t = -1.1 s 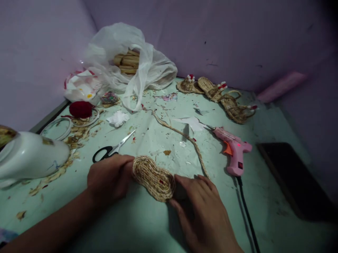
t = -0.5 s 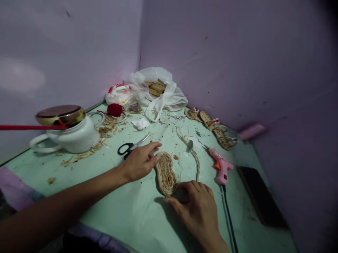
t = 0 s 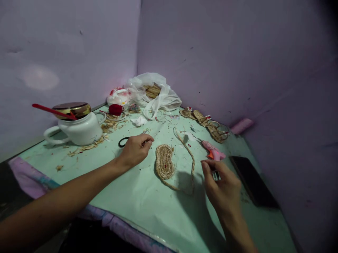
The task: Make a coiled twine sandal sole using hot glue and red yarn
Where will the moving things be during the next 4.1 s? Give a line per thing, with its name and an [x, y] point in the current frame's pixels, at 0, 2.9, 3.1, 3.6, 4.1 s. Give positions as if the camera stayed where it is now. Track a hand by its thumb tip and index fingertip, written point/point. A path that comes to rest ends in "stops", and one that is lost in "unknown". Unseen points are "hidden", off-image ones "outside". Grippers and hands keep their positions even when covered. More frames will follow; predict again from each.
left hand: [150, 142]/[153, 142] [153, 155]/[152, 159] [157, 149]/[154, 153] [181, 154]/[181, 156] [167, 157]/[167, 167]
right hand: [203, 164]/[202, 165] [190, 111]/[188, 113] [182, 134]/[178, 131] [184, 146]/[178, 155] [174, 153]/[176, 166]

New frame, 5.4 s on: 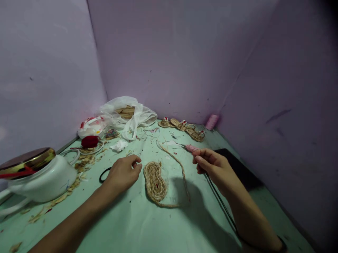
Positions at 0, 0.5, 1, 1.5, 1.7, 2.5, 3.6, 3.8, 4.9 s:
left hand: [140, 164]/[141, 163] [139, 169]/[142, 171] [147, 182]/[140, 192] [150, 184]/[142, 196] [149, 180]/[142, 191] [131, 152]/[126, 168] [149, 165]/[153, 160] [157, 176]/[159, 165] [157, 193]/[162, 187]
right hand: [193, 158]/[193, 157] [175, 185]/[167, 178] [171, 183]/[163, 179] [169, 183]/[163, 179] [171, 181]/[165, 178] [180, 172]/[176, 171] [162, 170]/[158, 163] [158, 177]/[155, 167] [164, 186]/[158, 187]

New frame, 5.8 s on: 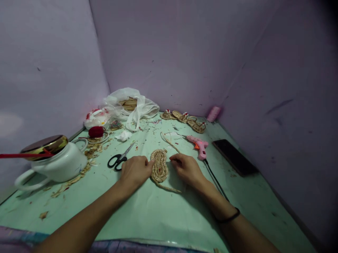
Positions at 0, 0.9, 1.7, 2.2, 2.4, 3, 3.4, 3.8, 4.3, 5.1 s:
coiled twine sandal sole: [159, 166] [153, 167] [176, 147] [181, 143] [183, 143] [162, 169] [171, 168] [170, 167] [175, 160] [172, 161]
black-handled scissors: [122, 157] [122, 157] [122, 157] [122, 157] [122, 157] [122, 157] [127, 149] [124, 154] stops
braided twine strand: [176, 149] [176, 149] [153, 163] [143, 138] [152, 132] stops
left hand: [152, 160]/[147, 169] [153, 156]/[148, 157] [155, 150]/[155, 148] [147, 138]/[147, 136] [139, 125]/[137, 108] [159, 155]/[156, 160] [131, 156]/[130, 157] [117, 163]/[120, 160] [122, 159]/[119, 160] [123, 154]/[120, 153]
right hand: [174, 162]/[168, 160] [166, 167]/[160, 160] [179, 151]/[178, 145] [186, 150]/[186, 144] [188, 150]/[189, 143] [171, 155]/[166, 150] [173, 152]/[172, 155] [172, 159]/[171, 153] [178, 157]/[178, 149] [178, 160]/[174, 148]

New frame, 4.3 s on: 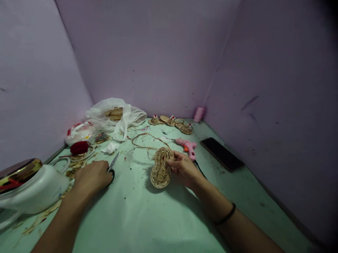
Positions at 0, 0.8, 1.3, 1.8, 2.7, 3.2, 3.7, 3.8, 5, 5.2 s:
coiled twine sandal sole: [162, 167] [160, 169] [153, 179] [151, 173] [150, 173] [150, 173] [150, 174] [150, 175] [153, 175] [152, 170]
left hand: [109, 174]/[107, 176] [110, 169]/[107, 168] [152, 179]/[148, 180] [148, 172]/[147, 176] [147, 179]/[145, 179] [146, 178]/[147, 179] [147, 179]/[148, 181] [147, 179]/[148, 180] [149, 175]/[146, 175] [150, 174]/[145, 174]
right hand: [166, 163]/[165, 155] [166, 167]/[162, 155] [159, 176]/[154, 163] [156, 175]/[152, 173] [157, 177]/[150, 171] [159, 179]/[152, 172] [158, 179]/[152, 173] [159, 179]/[152, 172] [164, 158]/[160, 154] [159, 164]/[157, 163]

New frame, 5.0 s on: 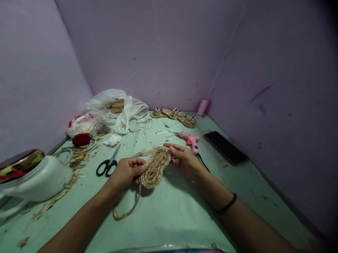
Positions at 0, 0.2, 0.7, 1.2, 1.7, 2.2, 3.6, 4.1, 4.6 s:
coiled twine sandal sole: [155, 167] [154, 163] [156, 165] [162, 156] [158, 188] [166, 175] [174, 163] [167, 173] [168, 173]
black-handled scissors: [110, 162] [110, 162] [110, 162] [110, 162] [110, 162] [110, 162] [143, 169] stops
braided twine strand: [117, 216] [117, 216] [117, 216] [128, 202] [116, 214] [123, 154] stops
left hand: [152, 167]/[149, 167] [153, 166]/[148, 166] [155, 166]/[154, 167] [155, 169]/[152, 178] [151, 189]/[146, 195] [133, 158]/[133, 154] [142, 185]/[145, 181] [144, 180]/[152, 175] [144, 181]/[143, 184]
right hand: [167, 150]/[163, 146] [162, 156]/[159, 155] [158, 163]/[157, 162] [161, 157]/[161, 154] [158, 178]/[152, 166] [161, 162]/[158, 159] [171, 150]/[167, 145] [163, 162]/[158, 160] [163, 162]/[158, 160]

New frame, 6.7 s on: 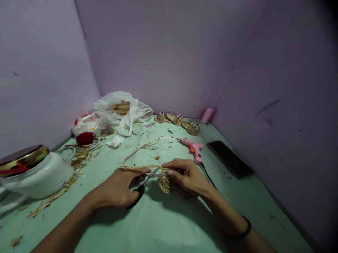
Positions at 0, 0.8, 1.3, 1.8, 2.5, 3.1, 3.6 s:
coiled twine sandal sole: [174, 186] [168, 176] [167, 178] [169, 176] [166, 180] stops
left hand: [136, 189]/[153, 173] [141, 186]/[151, 186] [143, 189]/[151, 190] [146, 188]/[152, 188] [143, 189]/[149, 191] [144, 190]/[154, 188] [144, 198]/[154, 196]
right hand: [167, 172]/[160, 169] [168, 173]/[165, 176] [170, 172]/[165, 178] [172, 172]/[167, 177] [172, 176]/[164, 181] stops

